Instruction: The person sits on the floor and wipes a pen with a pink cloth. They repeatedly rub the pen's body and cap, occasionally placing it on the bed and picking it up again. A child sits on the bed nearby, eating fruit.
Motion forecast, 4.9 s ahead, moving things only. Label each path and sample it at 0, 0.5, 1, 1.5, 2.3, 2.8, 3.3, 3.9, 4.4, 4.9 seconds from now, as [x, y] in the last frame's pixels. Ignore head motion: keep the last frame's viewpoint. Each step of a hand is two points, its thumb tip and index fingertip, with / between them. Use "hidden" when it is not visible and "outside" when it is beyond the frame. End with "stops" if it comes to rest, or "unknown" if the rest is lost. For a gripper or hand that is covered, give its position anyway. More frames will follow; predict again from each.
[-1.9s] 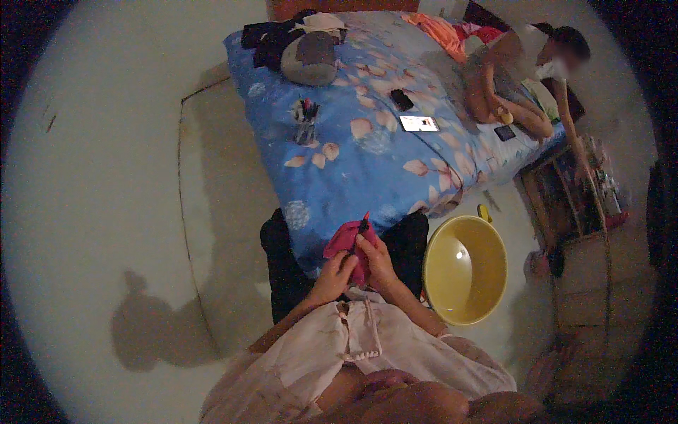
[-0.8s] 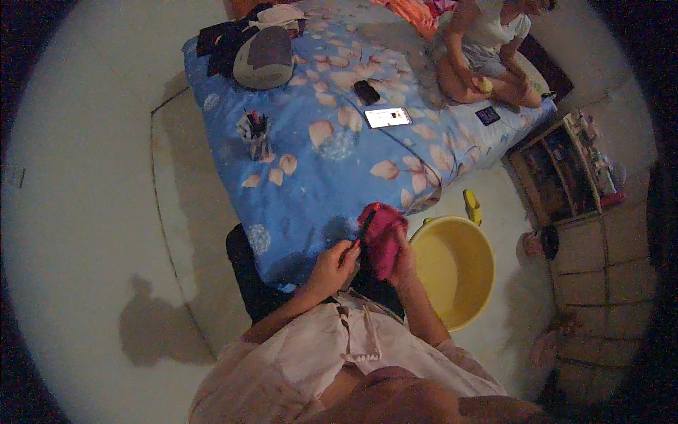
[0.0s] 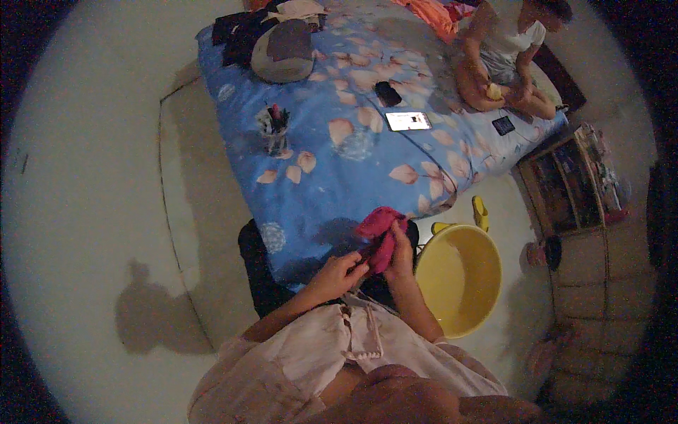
pink cloth: [381, 233] [377, 224] [380, 221] [385, 216] [378, 216] [342, 208] [344, 211] [343, 201] [382, 214] [367, 255]
red and black pen: [372, 249] [370, 239] [371, 237] [371, 233] [318, 134] stops
left hand: [363, 265]/[357, 259] [363, 250]/[360, 247] [360, 244]/[362, 259] [362, 246]/[357, 241] [353, 199]/[344, 178] [341, 193]/[351, 196] [336, 192]/[349, 197] [332, 192]/[345, 192] [307, 163]/[304, 154] [273, 125]/[267, 120]
right hand: [397, 223]/[386, 218] [391, 214]/[381, 210] [396, 212]/[384, 209] [403, 207]/[392, 203] [391, 210]/[380, 203] [407, 122]/[414, 117] [408, 133]/[412, 121] [374, 187]/[377, 174] [399, 210]/[381, 199] [384, 246]/[365, 240]

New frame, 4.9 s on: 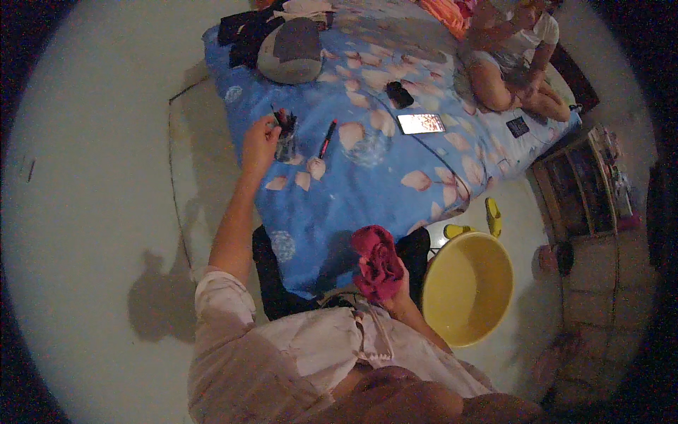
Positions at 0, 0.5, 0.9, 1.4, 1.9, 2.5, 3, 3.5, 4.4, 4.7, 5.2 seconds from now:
pink cloth: [377, 263] [378, 269] [380, 271] [360, 265] [373, 255] [363, 265] [391, 265] [378, 270] [376, 265] [360, 278] [409, 261]
dark pen with clear barrel: hidden hidden [264, 112] [367, 249] [368, 270] [374, 251] [356, 261] [363, 283] [361, 296] [370, 261] [374, 261]
left hand: [281, 131]/[275, 125] [279, 122]/[272, 122] [245, 100]/[239, 103] [336, 259]/[335, 256] [363, 291]/[360, 279] [366, 283]/[363, 283] [353, 289]/[354, 294] [357, 299]/[354, 291] [357, 301]/[360, 307] [351, 293]/[349, 281] [356, 305]/[353, 307]
right hand: [395, 255]/[376, 248] [397, 262]/[377, 256] [396, 264]/[376, 257] [374, 263]/[359, 250] [389, 243]/[380, 241] [374, 262]/[366, 257] [419, 252]/[389, 245] [404, 251]/[385, 245] [397, 245]/[381, 243] [389, 261]/[367, 257] [439, 244]/[415, 239]

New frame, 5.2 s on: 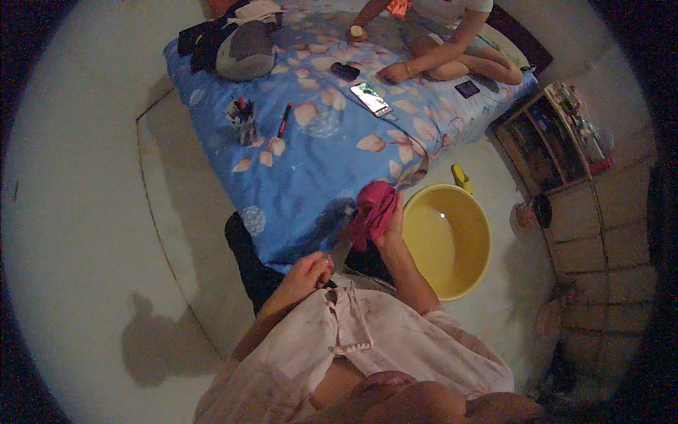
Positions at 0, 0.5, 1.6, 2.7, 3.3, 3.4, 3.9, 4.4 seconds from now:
pink cloth: [373, 212] [324, 241] [333, 244] [352, 224] [353, 231] [365, 220] [353, 228] [343, 232]
dark pen with clear barrel: [339, 218] [344, 218] hidden hidden [339, 253] [353, 236] [350, 242] hidden
left hand: [329, 262]/[327, 267] [331, 254]/[330, 245] [330, 258]/[325, 256] [329, 260]/[328, 263] [336, 255]/[340, 265] [334, 256]/[342, 266] [336, 253]/[339, 269] [335, 253]/[335, 257]
right hand: [398, 192]/[374, 190] [335, 222]/[329, 226] [346, 217]/[334, 226] [380, 197]/[359, 201] [378, 202]/[356, 207] [388, 196]/[365, 199] [370, 206]/[351, 212] [365, 205]/[349, 213]

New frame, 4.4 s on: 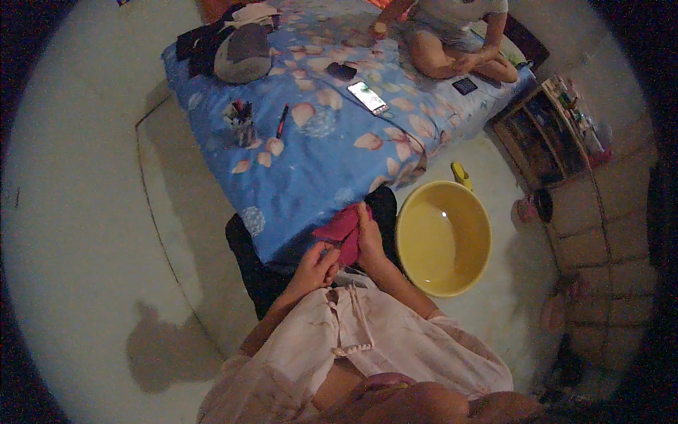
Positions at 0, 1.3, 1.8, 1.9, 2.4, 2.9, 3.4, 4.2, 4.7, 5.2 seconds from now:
pink cloth: [343, 231] [334, 237] [329, 240] [335, 235] [366, 204] [332, 224] [348, 221] [345, 235] [347, 221] [328, 246]
dark pen with clear barrel: hidden hidden [339, 223] [334, 223] [319, 221] [336, 222] [295, 218] [298, 211] [348, 245] [310, 225]
left hand: [335, 252]/[336, 256] [334, 257]/[334, 260] [327, 245]/[323, 246] [332, 253]/[328, 251] [318, 245]/[328, 245] [331, 250]/[328, 243] [303, 239]/[313, 243] [307, 239]/[317, 241] [336, 265]/[341, 266] [304, 247]/[306, 244]
right hand: [364, 204]/[349, 212] [352, 210]/[340, 219] [343, 223]/[331, 223] [355, 208]/[338, 218] [385, 202]/[362, 194] [356, 213]/[333, 219] [350, 221]/[341, 228] [364, 224]/[348, 227] [368, 210]/[350, 207] [360, 229]/[352, 233]

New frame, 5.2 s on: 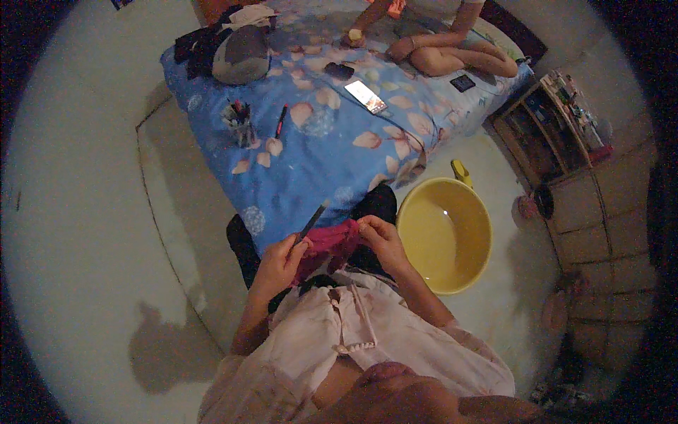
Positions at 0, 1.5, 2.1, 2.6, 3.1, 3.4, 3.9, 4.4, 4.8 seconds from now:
pink cloth: [329, 244] [340, 254] [358, 236] [345, 225] [342, 221] [347, 220] [344, 223] [348, 221] [329, 226]
dark pen with clear barrel: [311, 223] [334, 181] [313, 183] [348, 244] [347, 239] [350, 238] [343, 229] [334, 219] [340, 218]
left hand: [305, 244]/[307, 242] [333, 202]/[331, 208] [313, 206]/[307, 208] [348, 250]/[346, 266] [343, 247]/[344, 262] [345, 249]/[345, 262] [335, 244]/[341, 258] [329, 246]/[324, 240] [333, 250]/[326, 239]
right hand: [361, 226]/[353, 231] [348, 243]/[328, 236] [377, 218]/[351, 215] [363, 214]/[353, 211] [353, 223]/[340, 225] [358, 220]/[347, 221] [351, 229]/[340, 229] [358, 227]/[340, 217] [344, 232]/[333, 232]

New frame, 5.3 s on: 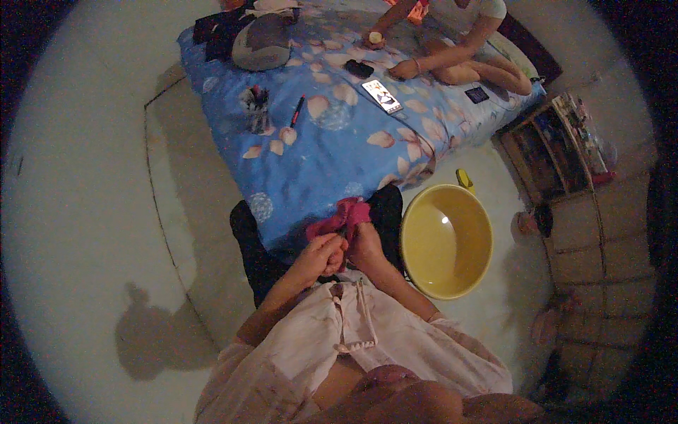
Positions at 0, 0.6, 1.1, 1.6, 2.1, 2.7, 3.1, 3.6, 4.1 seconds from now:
dark pen with clear barrel: [346, 235] hidden hidden hidden [343, 234] [346, 225] [348, 218] [351, 211] hidden
right hand: [358, 215]/[344, 213] [350, 227]/[345, 223] [350, 224]/[342, 219] [351, 227]/[344, 221] [357, 214]/[351, 207] [352, 218]/[343, 215] [354, 217]/[343, 217] [349, 228]/[343, 222] [359, 222]/[351, 213]

